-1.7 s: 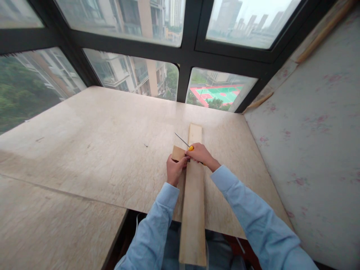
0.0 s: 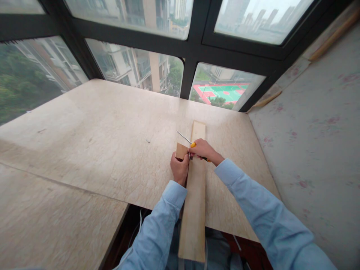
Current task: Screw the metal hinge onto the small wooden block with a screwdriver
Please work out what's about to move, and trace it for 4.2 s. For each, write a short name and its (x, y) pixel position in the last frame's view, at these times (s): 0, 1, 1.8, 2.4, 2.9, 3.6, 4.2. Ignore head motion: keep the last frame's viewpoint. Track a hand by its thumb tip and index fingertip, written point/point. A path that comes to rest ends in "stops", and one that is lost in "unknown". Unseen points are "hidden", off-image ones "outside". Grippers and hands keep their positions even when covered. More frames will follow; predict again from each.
yellow and black screwdriver: (193, 145) (191, 148) (219, 148) (229, 144) (215, 141) (217, 140) (215, 138)
right hand: (189, 151)/(192, 154) (192, 152)/(190, 151) (220, 154)/(220, 147) (229, 147)/(245, 139) (218, 140)/(227, 133) (218, 141)/(228, 132) (217, 139)/(225, 127)

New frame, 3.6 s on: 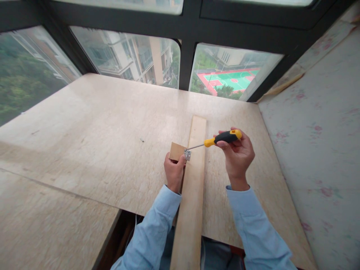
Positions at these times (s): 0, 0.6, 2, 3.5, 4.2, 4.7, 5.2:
yellow and black screwdriver: (216, 140) (213, 139) (209, 136) (208, 137) (209, 135) stops
right hand: (217, 142)/(231, 131) (216, 140)/(226, 124) (198, 137)/(210, 125) (200, 138)/(208, 124) (201, 137)/(208, 123) (202, 138)/(211, 122) (200, 135)/(209, 128)

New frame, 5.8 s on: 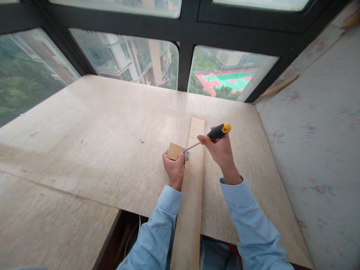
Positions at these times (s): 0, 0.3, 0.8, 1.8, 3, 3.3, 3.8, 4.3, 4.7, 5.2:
yellow and black screwdriver: (209, 136) (208, 137) (209, 136) (211, 139) (203, 132) (203, 132) (202, 132) (205, 132) (208, 135) (227, 135)
right hand: (198, 137)/(210, 129) (199, 139)/(208, 128) (199, 137)/(210, 131) (203, 136)/(212, 132) (197, 137)/(204, 126) (200, 136)/(204, 128) (197, 137)/(203, 130) (198, 136)/(204, 131) (199, 135)/(207, 126) (220, 130)/(225, 123)

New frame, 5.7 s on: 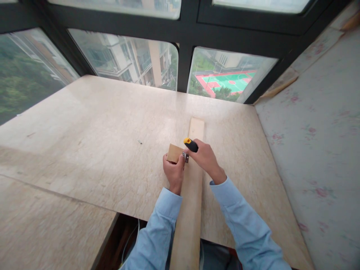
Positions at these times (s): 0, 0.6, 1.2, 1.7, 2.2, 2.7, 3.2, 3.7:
yellow and black screwdriver: (193, 147) (189, 150) (188, 150) (186, 152) (187, 150) stops
right hand: (185, 150)/(190, 149) (186, 151)/(187, 152) (185, 151)/(188, 152) (186, 152)/(185, 154) (184, 150)/(185, 150) (185, 151)/(185, 143) (185, 151)/(182, 145) (185, 150)/(186, 146)

